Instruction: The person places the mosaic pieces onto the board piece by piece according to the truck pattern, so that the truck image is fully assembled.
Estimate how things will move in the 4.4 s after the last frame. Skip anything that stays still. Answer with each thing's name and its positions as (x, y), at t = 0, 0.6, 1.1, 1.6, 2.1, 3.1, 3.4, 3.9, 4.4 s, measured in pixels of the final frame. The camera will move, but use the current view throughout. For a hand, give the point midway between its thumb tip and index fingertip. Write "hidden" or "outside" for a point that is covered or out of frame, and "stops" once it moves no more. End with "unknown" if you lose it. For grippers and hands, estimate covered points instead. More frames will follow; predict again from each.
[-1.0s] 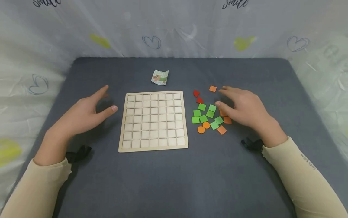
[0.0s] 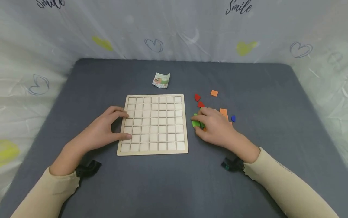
green square tile: (196, 124) (192, 123) (181, 128) (180, 130) (181, 130) (184, 125) stops
right hand: (193, 124) (188, 123) (178, 130) (177, 131) (180, 132) (195, 119) stops

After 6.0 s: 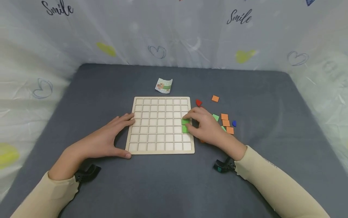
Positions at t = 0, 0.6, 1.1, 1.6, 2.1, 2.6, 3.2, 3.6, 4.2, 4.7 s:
green square tile: (213, 123) (213, 123) (213, 123) (213, 123) (214, 122) (214, 121) (213, 121) (210, 121) (195, 125) (180, 129)
right hand: (183, 123) (184, 122) (190, 119) (209, 120) (212, 124) (212, 122) (211, 123) (208, 122) (193, 126) (178, 130)

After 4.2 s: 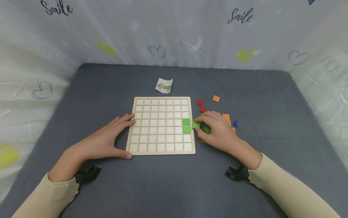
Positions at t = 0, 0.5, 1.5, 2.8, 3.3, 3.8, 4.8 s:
green square tile: (196, 125) (180, 129) stops
green square tile: (207, 118) (207, 118) (207, 118) (207, 118) (207, 118) (205, 117) (193, 121)
right hand: (194, 126) (178, 130) (177, 130) (202, 117) (204, 118) (202, 117) (190, 122)

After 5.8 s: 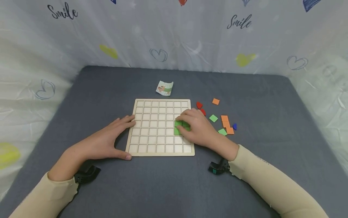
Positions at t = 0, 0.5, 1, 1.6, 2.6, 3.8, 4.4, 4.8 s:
green square tile: (207, 131) (207, 131) (207, 131) (207, 131) (208, 131) (206, 131) (202, 130) (195, 132)
right hand: (175, 125) (175, 125) (179, 124) (198, 127) (205, 132) (205, 132) (202, 131) (194, 133)

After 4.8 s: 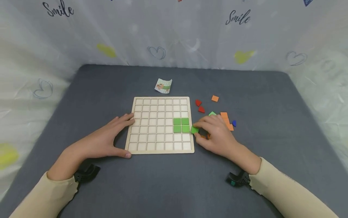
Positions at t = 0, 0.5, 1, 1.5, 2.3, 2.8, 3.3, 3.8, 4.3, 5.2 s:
green square tile: (195, 130) (178, 130) (169, 129) stops
right hand: (193, 131) (176, 132) (167, 129) (167, 130) (171, 129) (176, 128) (190, 128) (211, 127) (216, 130) (215, 129)

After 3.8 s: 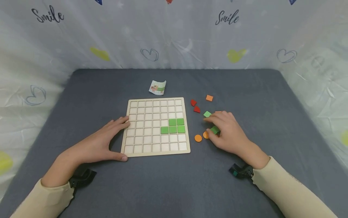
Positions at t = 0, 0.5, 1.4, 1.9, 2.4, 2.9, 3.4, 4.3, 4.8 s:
light green square tile: (212, 131) (212, 131) (211, 128) (211, 126) (209, 126) (200, 130) (184, 133) (165, 123) (164, 123)
right hand: (205, 126) (211, 129) (210, 128) (209, 128) (207, 128) (198, 131) (182, 134) (162, 124) (161, 123)

